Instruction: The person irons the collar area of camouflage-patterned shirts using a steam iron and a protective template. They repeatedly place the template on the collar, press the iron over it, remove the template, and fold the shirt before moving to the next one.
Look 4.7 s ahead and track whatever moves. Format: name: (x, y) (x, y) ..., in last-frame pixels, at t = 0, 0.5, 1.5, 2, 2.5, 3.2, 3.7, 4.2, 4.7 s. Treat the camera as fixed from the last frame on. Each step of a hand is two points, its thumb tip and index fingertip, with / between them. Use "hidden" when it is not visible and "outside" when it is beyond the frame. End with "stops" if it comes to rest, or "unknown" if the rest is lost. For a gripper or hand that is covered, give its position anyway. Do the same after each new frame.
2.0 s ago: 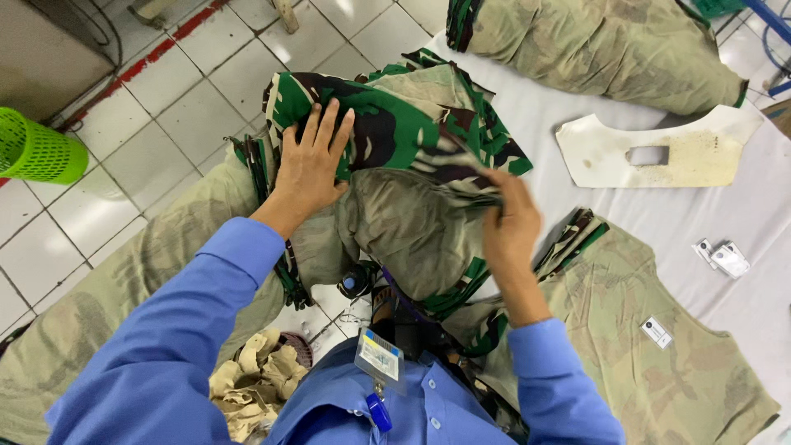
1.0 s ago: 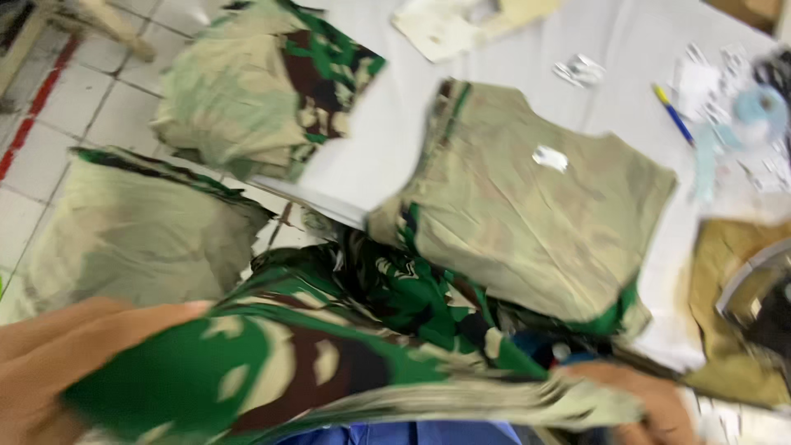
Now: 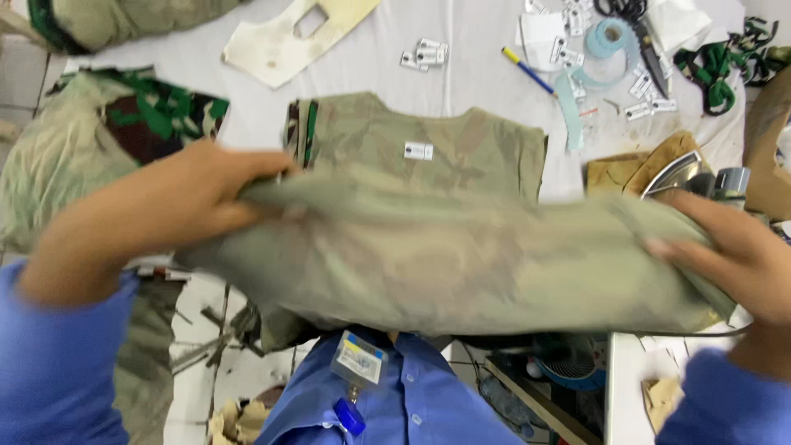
stack of camouflage shirt panels: (445, 260) (410, 203) (411, 224) (415, 212) (410, 187) (406, 182) (406, 210) (413, 179) (413, 169)
left hand: (278, 217)/(287, 208) (345, 140)/(339, 125) (319, 230)/(321, 209) (317, 168)/(317, 167) (345, 119)/(341, 112) (332, 187)/(337, 173) (298, 248)/(306, 241) (322, 144)/(310, 97) (412, 181)/(418, 126)
right hand: (645, 272)/(640, 242) (503, 159)/(520, 146) (499, 245)/(495, 238) (523, 194)/(524, 195) (517, 142)/(520, 142) (521, 226)/(513, 219) (507, 268)/(494, 258) (527, 156)/(536, 152) (525, 130)/(519, 113)

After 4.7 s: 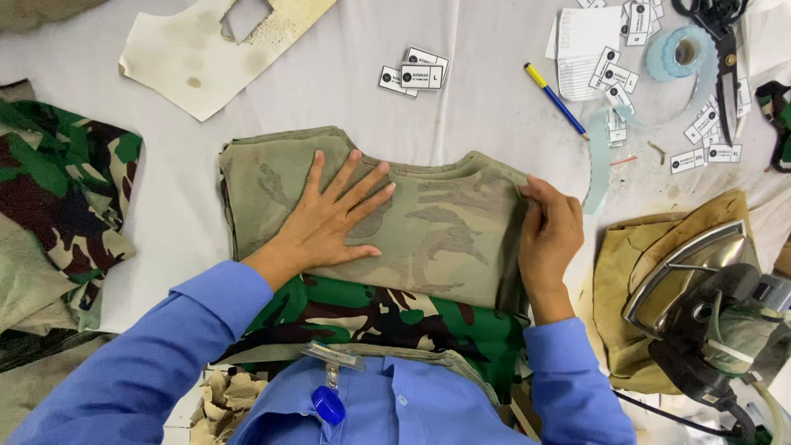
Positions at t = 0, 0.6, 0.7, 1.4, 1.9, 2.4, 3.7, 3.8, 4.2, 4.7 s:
white collar template with window: (241, 25) (241, 25) (241, 25) (374, 204) (395, 214) stops
small white size label: hidden hidden hidden hidden hidden hidden (496, 93) (512, 138) (454, 211) (450, 212)
left hand: (384, 255)/(396, 187) (338, 222)/(324, 149) (281, 164)/(242, 101) (271, 186)/(254, 172) (325, 183)/(312, 153) (378, 229)/(373, 183) stops
right hand: (535, 195)/(532, 178) (410, 234)/(432, 181) (403, 236)/(416, 185) (529, 242)/(492, 215) (487, 220)/(496, 237) (480, 222)/(508, 225) (499, 104)/(496, 94) (510, 148)/(513, 140) (455, 216)/(460, 207) (451, 218)/(456, 207)

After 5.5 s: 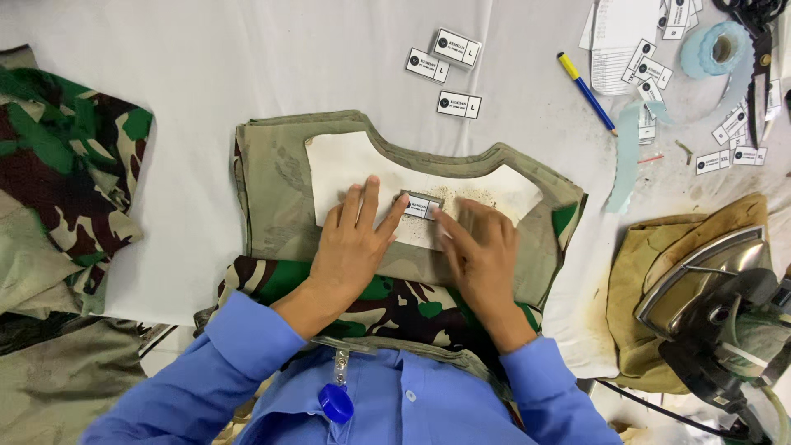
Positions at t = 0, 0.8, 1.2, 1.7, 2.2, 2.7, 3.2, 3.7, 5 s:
white collar template with window: (421, 205) (421, 205) (421, 205) (414, 210) (406, 203) (341, 38) stops
steam iron: (723, 319) (611, 286) (491, 246) (576, 286) (696, 300) stops
left hand: (390, 233)/(403, 196) (370, 229)/(401, 197) (386, 234)/(396, 199) (327, 172)/(308, 145) (262, 165)/(254, 159) (295, 300)/(298, 296) (332, 289)/(331, 273) (333, 219)/(327, 203) (338, 198)/(323, 133)
right hand: (452, 233)/(442, 215) (646, 275)/(651, 260) (475, 275)/(492, 246) (592, 274)/(600, 256) (631, 284)/(666, 256) (491, 338)/(493, 339) (495, 290)/(500, 291) (550, 228)/(550, 209) (454, 213)/(481, 170)

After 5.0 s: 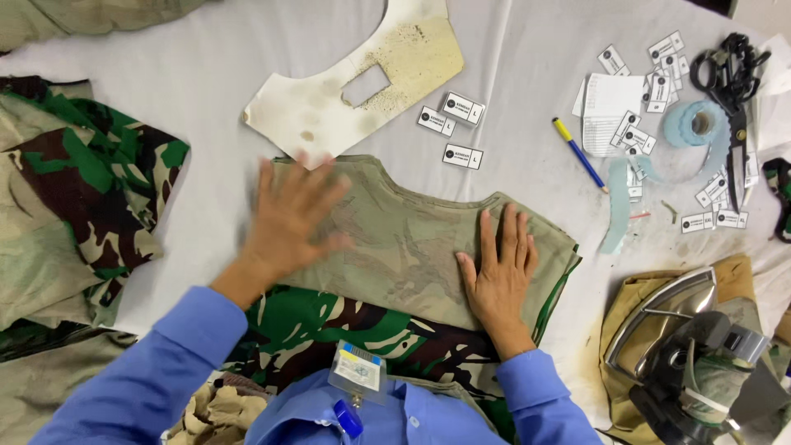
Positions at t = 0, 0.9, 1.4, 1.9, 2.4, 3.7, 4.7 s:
white collar template with window: (365, 85) (424, 252) (417, 241) (415, 235) stops
small white size label: hidden hidden hidden hidden (475, 144) (477, 247) (415, 240)
left hand: (350, 230)/(342, 170) (352, 206)/(348, 197) (400, 255)/(398, 214) (403, 257)/(401, 211) (402, 258)/(399, 209) (401, 256)/(400, 213) (400, 259)/(396, 217)
right hand: (457, 250)/(483, 212) (515, 262)/(525, 277) (499, 244)/(509, 260) (509, 205)/(533, 195) (484, 149)/(492, 146) (482, 252)/(491, 259) (431, 260)/(427, 237)

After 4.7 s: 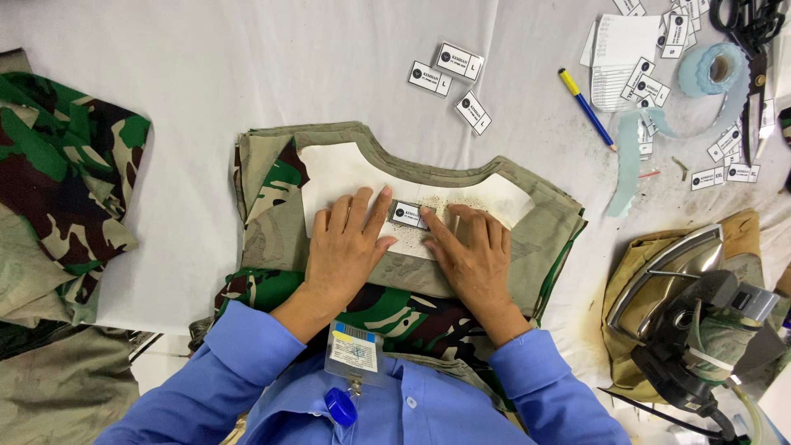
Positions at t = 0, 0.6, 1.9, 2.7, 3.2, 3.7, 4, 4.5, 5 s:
white collar template with window: (412, 215) (412, 215) (412, 215) (392, 218) (361, 38) stops
steam iron: (698, 311) (698, 311) (472, 251) (704, 320) stops
left hand: (395, 236)/(389, 191) (384, 237)/(396, 203) (350, 206)/(335, 171) (257, 167)/(245, 162) (285, 330)/(287, 330) (317, 278)/(305, 257) (297, 227)/(290, 225) (322, 197)/(313, 157) (369, 248)/(355, 172)
right hand: (428, 236)/(423, 211) (666, 269)/(702, 264) (450, 287)/(465, 251) (630, 298)/(670, 261) (471, 350)/(477, 350) (473, 328)/(478, 316) (528, 280)/(524, 259) (538, 204)/(532, 197) (489, 227)/(491, 206)

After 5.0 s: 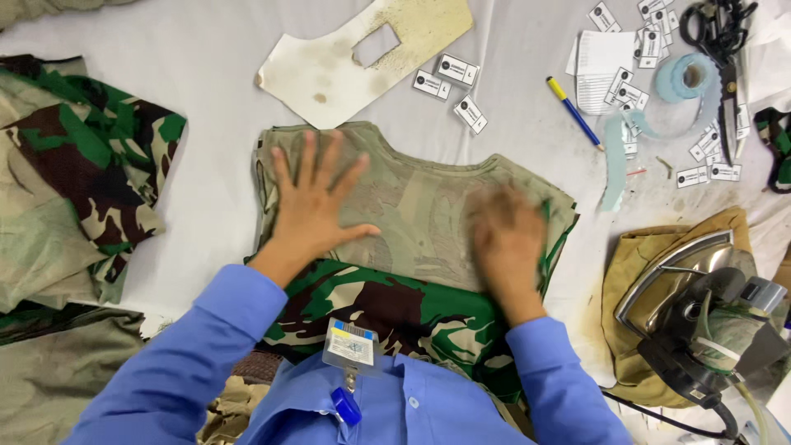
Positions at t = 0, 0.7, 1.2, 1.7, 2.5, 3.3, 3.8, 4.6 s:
white collar template with window: (374, 46) (374, 46) (374, 46) (374, 46) (418, 198) stops
small white size label: hidden hidden hidden hidden hidden hidden (491, 104) (481, 214)
left hand: (376, 228)/(365, 155) (339, 161)/(337, 135) (331, 168)/(329, 139) (281, 80)/(231, 51) (337, 157)/(328, 148) (398, 223)/(395, 176) stops
right hand: (489, 214)/(490, 192) (407, 181)/(393, 163) (374, 140)/(370, 150) (472, 197)/(491, 163) (504, 213)/(509, 222) (484, 122)/(502, 118) (507, 117)/(512, 115) (489, 221)/(484, 217)

